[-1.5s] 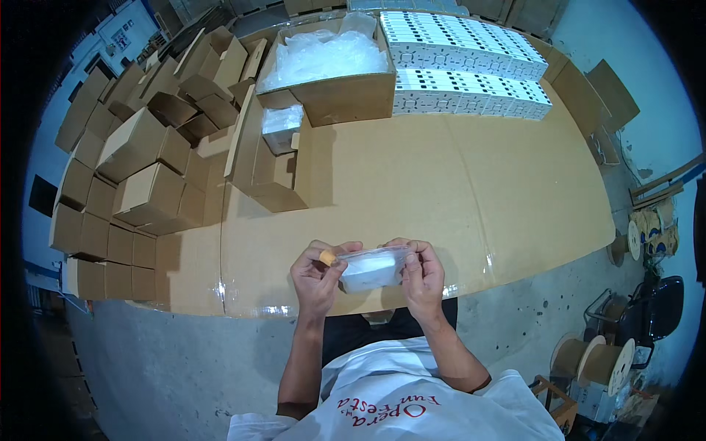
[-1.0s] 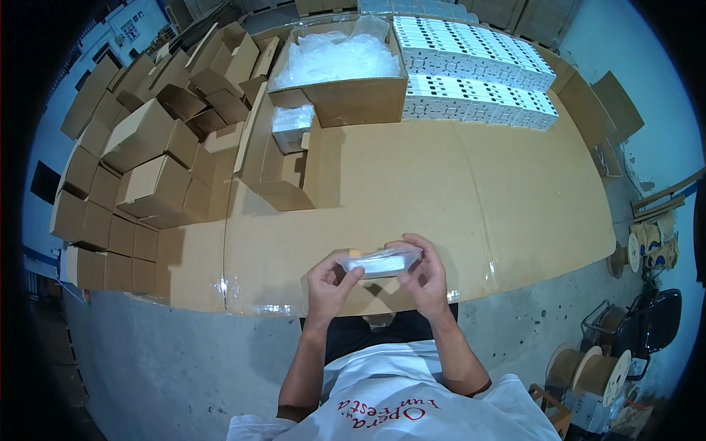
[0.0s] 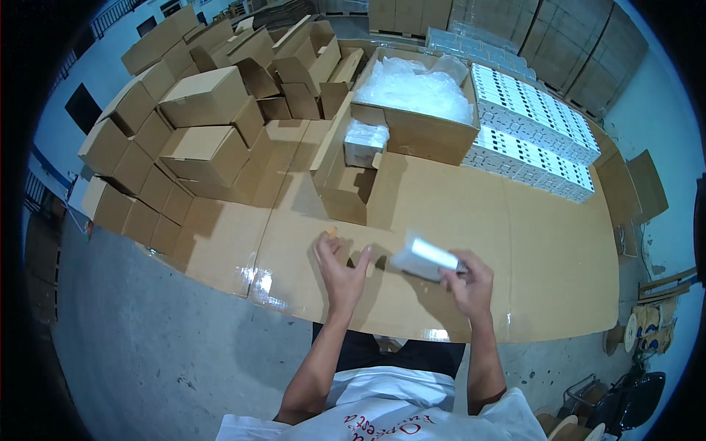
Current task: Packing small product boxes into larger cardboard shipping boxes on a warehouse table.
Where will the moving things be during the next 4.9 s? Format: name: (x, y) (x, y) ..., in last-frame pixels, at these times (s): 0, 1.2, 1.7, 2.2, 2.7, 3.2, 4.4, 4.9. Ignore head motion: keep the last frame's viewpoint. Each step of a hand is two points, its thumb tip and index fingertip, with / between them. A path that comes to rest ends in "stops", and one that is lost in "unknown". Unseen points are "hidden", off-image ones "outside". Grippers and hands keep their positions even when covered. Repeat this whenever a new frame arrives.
white product box in clear plastic bag: (427, 260) (356, 145) (349, 149) (357, 148) stops
small white product box with red logo: hidden hidden hidden hidden hidden hidden (476, 240) (452, 248)
left hand: (367, 250)/(337, 231) (361, 223)/(312, 206) (361, 222)/(314, 205) (372, 222)/(326, 202) (445, 272)/(448, 255) (466, 258)/(471, 240) (474, 218)/(474, 216) (460, 233)/(455, 213)
right hand: (437, 273)/(442, 260) (370, 144)/(371, 138) (357, 143)/(358, 138) (383, 176)/(393, 156) (509, 265)/(514, 249) (594, 145)/(599, 129) (519, 244)/(517, 224) (489, 248)/(495, 223)

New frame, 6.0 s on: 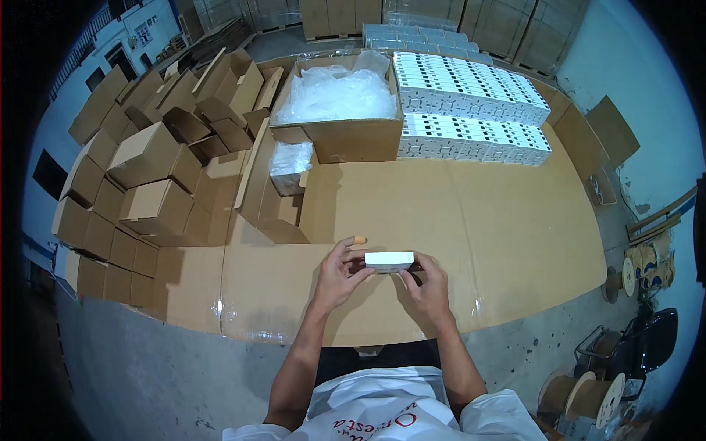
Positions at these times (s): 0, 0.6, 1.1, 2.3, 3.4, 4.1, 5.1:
clear plastic bag: hidden hidden hidden (360, 313) (370, 334) (359, 342) (364, 323)
left hand: (372, 270)/(360, 240) (331, 308)/(323, 279) (314, 86)/(313, 75) (346, 306)/(345, 298) (368, 313)/(367, 307) (372, 326)/(372, 305) (364, 342)/(355, 307)
right hand: (402, 272)/(409, 254) (404, 294)/(416, 261) (414, 284)/(425, 256) (372, 332)/(387, 300) (389, 318)/(391, 311) (386, 325)/(389, 320) (388, 314)/(388, 310)

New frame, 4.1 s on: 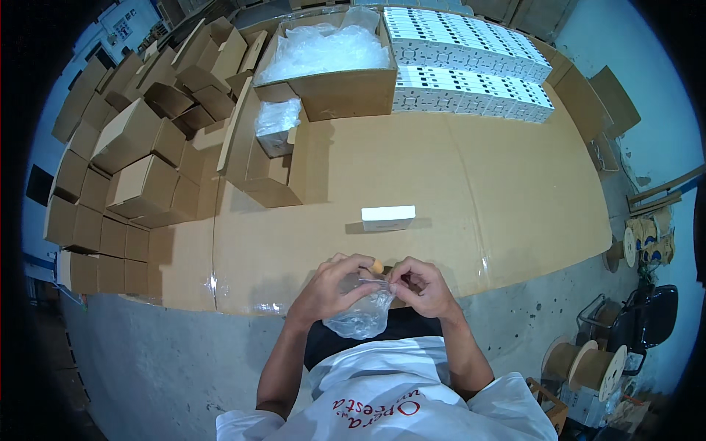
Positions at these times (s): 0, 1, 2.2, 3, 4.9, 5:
small white product box with red logo: (387, 218) (387, 218) (395, 217) (386, 241) (373, 255) (373, 248)
clear plastic bag: (360, 309) (364, 287) (362, 275) (360, 279) (372, 250) (372, 246)
left hand: (374, 289)/(373, 265) (366, 309)/(354, 269) (361, 294)/(353, 258) (360, 293)/(349, 254) (333, 246)/(323, 228) (329, 248)/(319, 230)
right hand: (390, 288)/(393, 281) (391, 275)/(391, 270) (410, 235)/(422, 219) (405, 250)/(414, 232) (408, 239)/(408, 234) (410, 239)/(409, 235)

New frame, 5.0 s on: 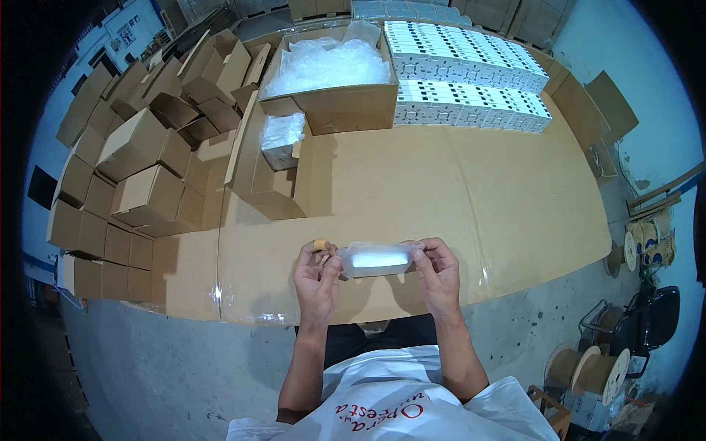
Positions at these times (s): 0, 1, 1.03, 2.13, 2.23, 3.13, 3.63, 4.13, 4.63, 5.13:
small white product box with red logo: (377, 260) (380, 273) (379, 274) (307, 139) (282, 139) (271, 155) (272, 166) (273, 158) (281, 159) (281, 159)
clear plastic bag: (377, 258) (381, 266) (380, 267) (312, 132) (287, 132) (274, 150) (273, 161) (273, 153) (281, 157) (281, 157)
left hand: (336, 260)/(326, 243) (344, 259)/(351, 262) (344, 259)/(351, 263) (299, 292)/(282, 272) (302, 288)/(284, 267) (308, 274)/(286, 249) (311, 271)/(288, 246) (318, 265)/(297, 240) (396, 274)/(388, 245) (444, 244)/(438, 217)
right hand: (413, 251)/(412, 247) (401, 263)/(396, 256) (400, 266)/(395, 259) (307, 163)/(307, 148) (282, 155)/(282, 139) (265, 156)/(259, 143) (265, 163)/(264, 155) (266, 161)/(269, 156) (452, 252)/(457, 234) (563, 81)/(562, 63)

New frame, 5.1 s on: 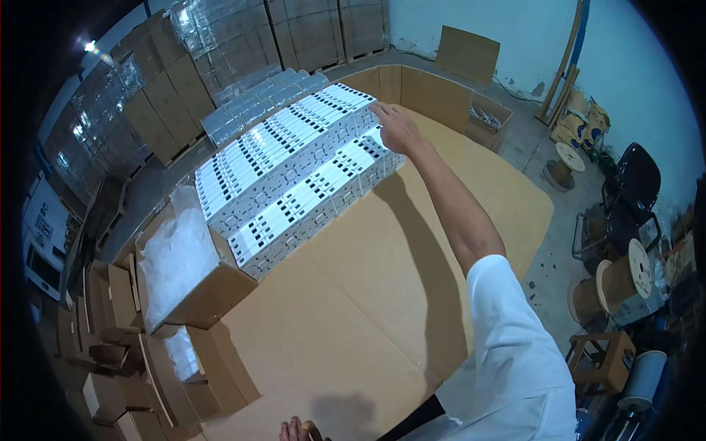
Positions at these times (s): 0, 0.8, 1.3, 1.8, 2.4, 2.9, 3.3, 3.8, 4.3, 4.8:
small white product box with red logo: hidden (386, 132) (308, 355) (294, 402) stops
clear plastic bag: hidden hidden hidden hidden hidden hidden hidden (141, 425) outside outside
left hand: (326, 440)/(307, 424) outside/(292, 432) (281, 408)/(290, 394) outside/(262, 427) outside (134, 296)/(131, 285) (127, 268)/(124, 264) (126, 427)/(125, 419) outside outside
right hand: (386, 126)/(372, 106) (388, 134)/(377, 123) (310, 403)/(301, 404) (296, 434)/(283, 419) outside/(304, 427) (317, 440)/(308, 412) (320, 435)/(311, 407) outside outside outside

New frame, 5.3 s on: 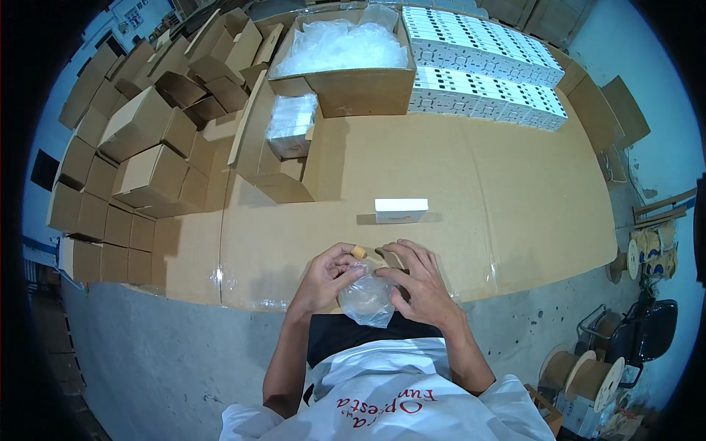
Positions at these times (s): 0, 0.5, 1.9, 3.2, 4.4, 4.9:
small white product box with red logo: (400, 209) (400, 209) (400, 209) (404, 246) (382, 254) (384, 267)
clear plastic bag: (368, 297) (373, 287) (377, 279) (373, 280) (386, 272) (388, 269)
left hand: (362, 271)/(363, 255) (354, 266)/(349, 244) (377, 295)/(368, 265) (376, 292)/(366, 265) (357, 253)/(352, 237) (352, 248)/(342, 230)
right hand: (394, 292)/(382, 275) (401, 286)/(401, 279) (410, 271)/(408, 255) (426, 246)/(435, 233) (420, 251)/(418, 248) (420, 248)/(417, 246)

